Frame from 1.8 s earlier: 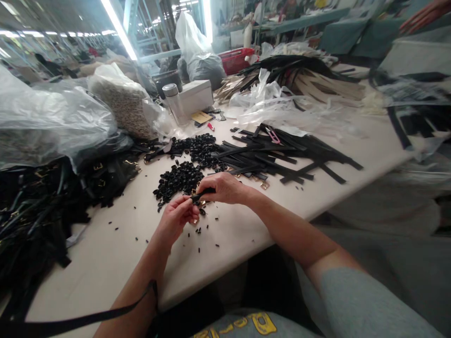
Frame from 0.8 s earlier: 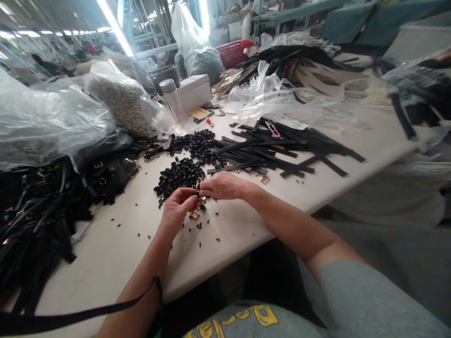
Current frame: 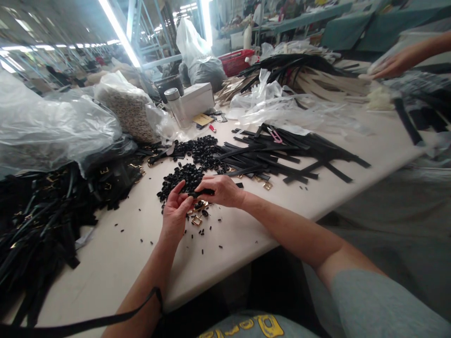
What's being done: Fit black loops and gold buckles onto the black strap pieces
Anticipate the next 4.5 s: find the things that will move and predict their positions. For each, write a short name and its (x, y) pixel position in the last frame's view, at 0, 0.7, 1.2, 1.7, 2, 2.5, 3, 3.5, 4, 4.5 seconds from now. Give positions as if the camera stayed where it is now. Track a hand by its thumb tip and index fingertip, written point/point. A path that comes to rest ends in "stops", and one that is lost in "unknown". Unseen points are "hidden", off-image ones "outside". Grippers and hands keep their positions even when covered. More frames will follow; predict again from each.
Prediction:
black strap piece: (206, 192) (213, 178) (212, 184) (210, 187) (211, 186) (209, 189) (206, 192) (206, 187) stops
small black loop: hidden (200, 207) (190, 191) (192, 190) (194, 191) (196, 191) (196, 193) (194, 190) (197, 191) (198, 192)
left hand: (192, 197)/(183, 182) (201, 206)/(199, 208) (188, 189)/(184, 192) (190, 190)/(188, 187) (192, 192)/(189, 189) (197, 194)/(192, 189) (196, 193)/(193, 190) (193, 192)/(190, 189) (197, 192)/(194, 191) (197, 193)/(194, 194)
right hand: (198, 196)/(198, 193) (209, 180)/(209, 182) (205, 184)/(207, 187) (202, 191)/(205, 192) (203, 190)/(205, 191) (203, 189)/(206, 192) (200, 190)/(207, 192) (199, 191)/(197, 187) (199, 194)/(197, 190) (206, 195)/(210, 198)

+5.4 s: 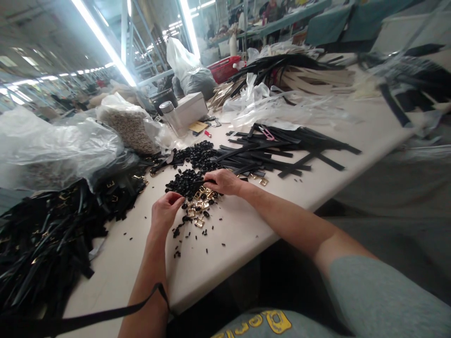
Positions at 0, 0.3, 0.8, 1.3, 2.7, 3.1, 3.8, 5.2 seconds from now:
black strap piece: (210, 181) (210, 184) (210, 183) (210, 185) (207, 189) (205, 192) (206, 192) (197, 190)
left hand: (184, 198)/(183, 199) (199, 199)/(201, 196) (195, 196)/(195, 196) (189, 193)/(191, 189) (194, 191)/(191, 185) (197, 191)/(195, 188) (195, 192)/(192, 194) (196, 192)/(190, 192)
right hand: (205, 185)/(205, 185) (204, 187)/(206, 186) (205, 188)/(206, 187) (204, 189)/(206, 188) (202, 196)/(201, 198) (198, 197)/(203, 199) (201, 196)/(208, 200) (200, 193)/(203, 196)

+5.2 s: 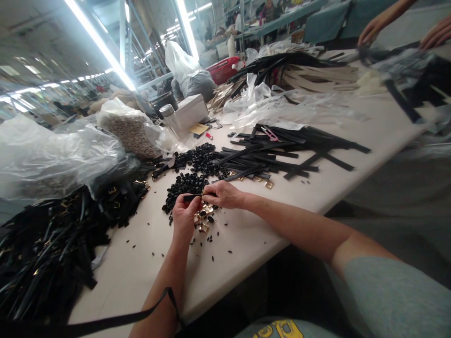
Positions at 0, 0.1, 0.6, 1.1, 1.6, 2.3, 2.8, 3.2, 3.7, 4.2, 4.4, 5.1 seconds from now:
black strap piece: (201, 195) (201, 194) (205, 196) (207, 202) (198, 184) (191, 160) (190, 168) (190, 170) (183, 182) (180, 187) (183, 187) (183, 191)
gold buckle: (201, 196) (201, 195) (202, 198) (206, 202) (197, 197) (206, 183) (206, 183) (206, 183) (201, 194) (201, 197) stops
small black loop: hidden hidden hidden hidden hidden hidden hidden (201, 208) (190, 199) (194, 199) (195, 198) (198, 199)
left hand: (199, 198)/(193, 197) (198, 198)/(194, 197) (200, 201)/(202, 194) (208, 204)/(205, 205) (198, 199)/(198, 196) (201, 214)/(199, 211) (200, 211)/(199, 211) (203, 210)/(202, 210) (186, 198)/(183, 200) (192, 199)/(189, 200) (194, 201)/(190, 198) (197, 201)/(192, 200)
right hand: (204, 198)/(207, 201) (204, 196)/(208, 199) (204, 201)/(209, 204) (202, 192)/(209, 191) (196, 203)/(198, 200) (202, 181)/(204, 185) (204, 182)/(207, 187) (203, 186)/(208, 192) (200, 197)/(206, 202) (200, 201)/(205, 205) (201, 203)/(204, 206) (203, 203)/(210, 207)

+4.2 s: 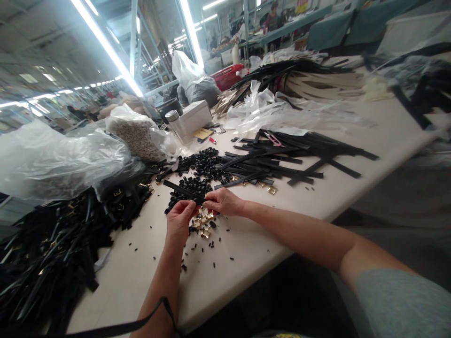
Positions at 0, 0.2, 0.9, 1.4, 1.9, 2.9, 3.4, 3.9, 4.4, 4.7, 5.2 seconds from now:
black strap piece: (183, 191) (186, 191) (186, 195) (184, 192) (185, 189) (194, 199) (183, 193) (194, 199) hidden hidden hidden
left hand: (195, 203)/(192, 204) (197, 205)/(192, 202) (199, 205)/(195, 204) (204, 206)/(200, 203) (206, 206)/(202, 202) (200, 200)/(201, 200) (190, 202)/(196, 199) (200, 204)/(204, 199) unknown
right hand: (203, 205)/(207, 210) (204, 207)/(207, 211) (206, 208)/(213, 212) (206, 207)/(204, 210) (202, 204)/(205, 206) (200, 205)/(209, 208) (200, 205)/(209, 207) (208, 204)/(209, 202) (228, 159)/(227, 165) (227, 172)/(229, 173) (225, 183)/(227, 183)

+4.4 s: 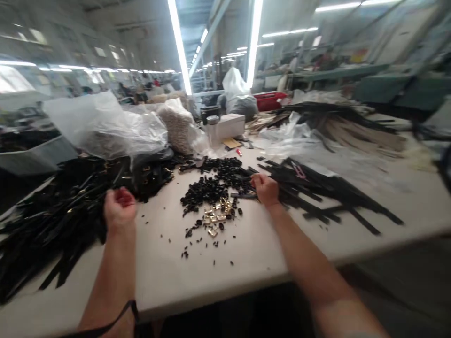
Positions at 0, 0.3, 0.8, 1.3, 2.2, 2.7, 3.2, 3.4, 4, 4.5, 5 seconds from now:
black strap piece: (244, 196) (244, 196) (240, 193) (221, 207) (229, 209) (233, 203) (226, 207) (228, 209) (237, 198) (235, 199) (231, 204)
small black loop: hidden hidden hidden hidden hidden (213, 218) (213, 206) (215, 207) hidden hidden hidden
small black loop: hidden hidden hidden hidden hidden hidden hidden hidden hidden (225, 221) (215, 200)
right hand: (256, 174)/(252, 179) (249, 184)/(250, 186) (245, 193)/(246, 195) (226, 204)/(222, 205) (223, 212)/(224, 212) (225, 206)/(228, 206) (220, 212)/(221, 205) (219, 211)/(219, 206) (231, 197)/(233, 199) (230, 198)/(231, 199) (225, 203)/(226, 204)

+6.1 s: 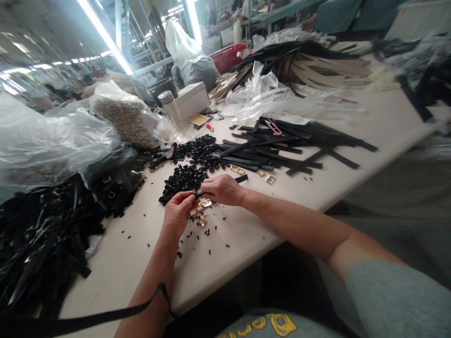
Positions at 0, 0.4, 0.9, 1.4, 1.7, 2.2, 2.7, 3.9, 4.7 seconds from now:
gold buckle: hidden hidden hidden hidden hidden (194, 211) (187, 191) (195, 193) (194, 194)
left hand: (195, 196)/(193, 193) (197, 197)/(194, 196) (201, 198)/(197, 197) (197, 198)/(193, 197) (189, 209)/(186, 206) (195, 213)/(191, 212) (185, 192)/(183, 193) (196, 195)/(191, 194) (192, 195)/(190, 195)
right hand: (201, 195)/(204, 195) (200, 198)/(202, 195) (198, 197)/(196, 192) (205, 197)/(209, 199) (206, 183)/(208, 184) (205, 187)/(207, 187) (203, 192)/(204, 192) (198, 200)/(201, 201) (205, 198)/(206, 200)

